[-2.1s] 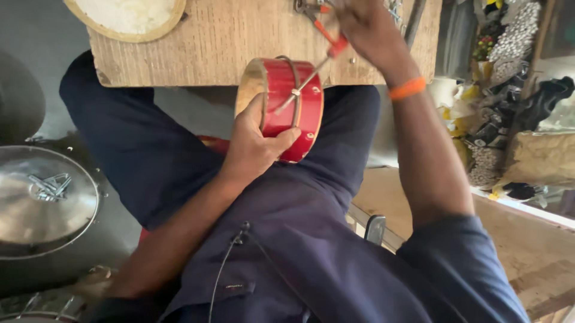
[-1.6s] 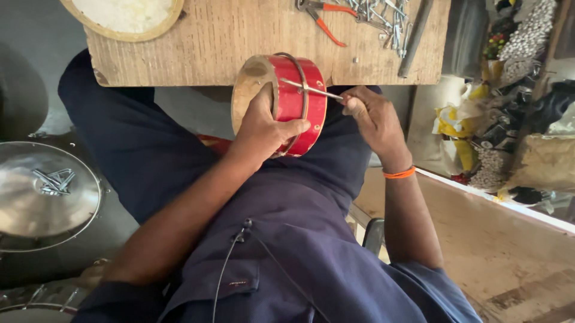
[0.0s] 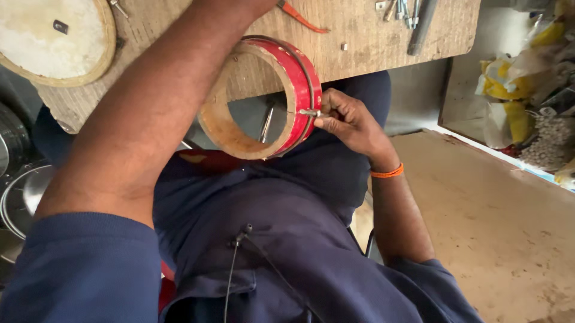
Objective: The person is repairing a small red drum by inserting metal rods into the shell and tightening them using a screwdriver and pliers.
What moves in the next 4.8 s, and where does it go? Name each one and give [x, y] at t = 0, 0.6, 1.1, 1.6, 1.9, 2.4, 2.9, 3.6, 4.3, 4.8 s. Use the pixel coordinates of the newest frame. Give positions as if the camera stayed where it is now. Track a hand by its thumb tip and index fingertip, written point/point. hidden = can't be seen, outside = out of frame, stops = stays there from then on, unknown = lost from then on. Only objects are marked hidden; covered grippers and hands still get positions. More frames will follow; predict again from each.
red wooden drum shell: [261, 99] [257, 96] [257, 93] [251, 94] [251, 90] [242, 82] [237, 85] [232, 85] [220, 61] [245, 48]
red-handled screwdriver: [318, 114] [314, 112] [317, 108] [315, 111] [316, 107] [299, 89] [294, 90] [293, 90] [253, 109] [218, 126]
right hand: [314, 122]/[324, 119] [311, 122]/[318, 118] [310, 120]/[309, 113] [308, 124]/[311, 118] [307, 120]/[310, 116] [298, 104]/[305, 99] [296, 103]/[306, 97] [292, 103]/[303, 96] [264, 182]/[249, 144] [195, 143]/[178, 138]

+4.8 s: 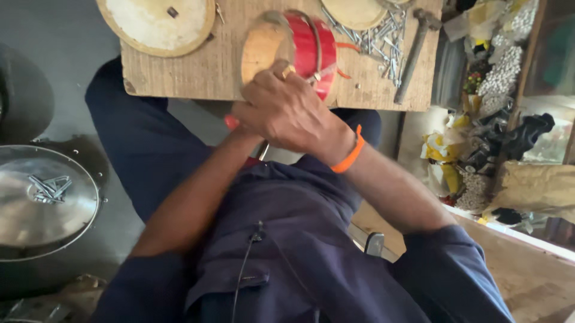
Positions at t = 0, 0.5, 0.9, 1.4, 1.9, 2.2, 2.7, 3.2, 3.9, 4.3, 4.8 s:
red wooden drum shell: [289, 56] [269, 55] [275, 52] [281, 49] [277, 53] [282, 49] [277, 51] [274, 49] [296, 54] [310, 69] [308, 72]
red-handled screwdriver: [274, 99] [306, 41] [310, 76] [278, 76] [302, 73] [313, 72] [300, 84] [299, 84] [318, 85] [309, 106] [339, 62]
left hand: [298, 87]/[290, 68] [281, 77]/[279, 61] [287, 71]/[283, 60] [291, 87]/[289, 72] [289, 78]/[287, 65] [292, 71]/[289, 60] [286, 68]/[284, 52] [281, 62]/[279, 50] [302, 80]/[305, 61] [314, 102]/[308, 95] [310, 103]/[313, 89]
right hand: [251, 111]/[241, 103] outside/[355, 18] [335, 106]/[338, 92] [248, 124]/[237, 117] unknown

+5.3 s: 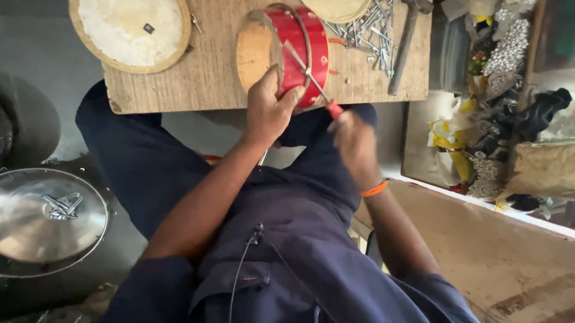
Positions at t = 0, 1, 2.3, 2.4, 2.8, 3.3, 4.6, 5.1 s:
red wooden drum shell: [283, 57] [283, 53] [282, 35] [282, 39] [289, 36] [279, 63] [267, 55] [271, 61]
red-handled screwdriver: [319, 88] [313, 65] [317, 65] [317, 68] [279, 73] [319, 39] [305, 62] [324, 55]
left hand: [300, 87]/[297, 77] [291, 65]/[299, 56] [316, 65]/[297, 26] [317, 65]/[299, 24] [317, 88]/[314, 58] [295, 99]/[291, 58] [301, 78]/[278, 37] [285, 50]/[291, 45]
right hand: [344, 114]/[334, 128] [310, 104]/[311, 102] [315, 129]/[301, 103] [314, 133]/[301, 105] [263, 92]/[259, 81] outside [310, 85]/[317, 74] [319, 83]/[315, 77]

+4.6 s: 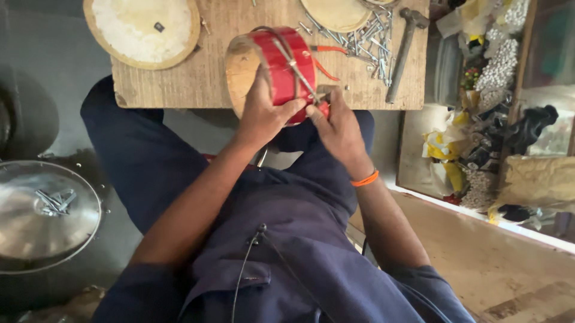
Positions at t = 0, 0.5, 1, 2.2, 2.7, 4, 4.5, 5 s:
red wooden drum shell: [271, 75] [274, 80] [273, 82] [267, 82] [258, 79] [264, 79] [252, 104] [251, 97]
red-handled screwdriver: [307, 84] [325, 80] [327, 83] [319, 82] [310, 75] [279, 44] [281, 84] [300, 91]
left hand: [302, 100]/[284, 59] [289, 72]/[295, 67] [296, 81]/[301, 74] [282, 76]/[290, 76] [294, 87]/[287, 62] [289, 119]/[281, 88] [246, 136]/[262, 104] [259, 134]/[262, 91]
right hand: [311, 107]/[318, 97] [318, 105]/[315, 99] [316, 109]/[315, 103] [311, 110]/[312, 109] [304, 104]/[307, 92] outside [279, 82]/[275, 44] [312, 71]/[318, 56]

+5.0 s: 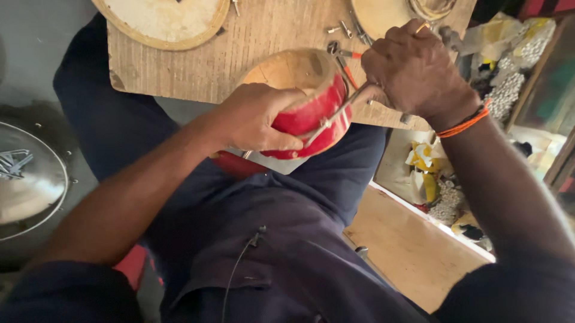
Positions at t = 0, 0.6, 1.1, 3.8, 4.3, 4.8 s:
red wooden drum shell: [296, 104] [316, 89] [323, 103] [315, 89] [325, 77] [324, 80]
red-handled screwdriver: [347, 104] [364, 101] [369, 126] hidden [417, 81] [400, 74]
left hand: [298, 147]/[307, 98] [344, 120]/[323, 89] [347, 138]/[341, 109] [326, 101]/[320, 71] [325, 94]/[320, 58] [325, 99]/[321, 61]
right hand: [365, 85]/[375, 70] [368, 115]/[372, 123] [379, 143]/[371, 149] outside/[563, 66] [490, 94]/[466, 97] [470, 79]/[448, 81]

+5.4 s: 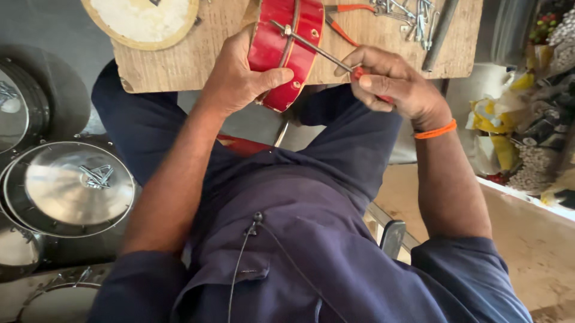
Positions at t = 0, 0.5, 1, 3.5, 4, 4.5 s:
red wooden drum shell: [284, 51] [280, 62] [288, 57] [284, 63] [259, 59] [258, 35]
red-handled screwdriver: [336, 61] [337, 90] [323, 95] outside [366, 10] [404, 32]
left hand: [290, 76]/[286, 40] [305, 87]/[290, 51] [318, 61]/[296, 28] [314, 79]/[295, 39] [257, 39]/[251, 53] outside/[220, 25]
right hand: [363, 81]/[344, 74] [353, 107]/[344, 92] [321, 111]/[328, 80] outside unknown

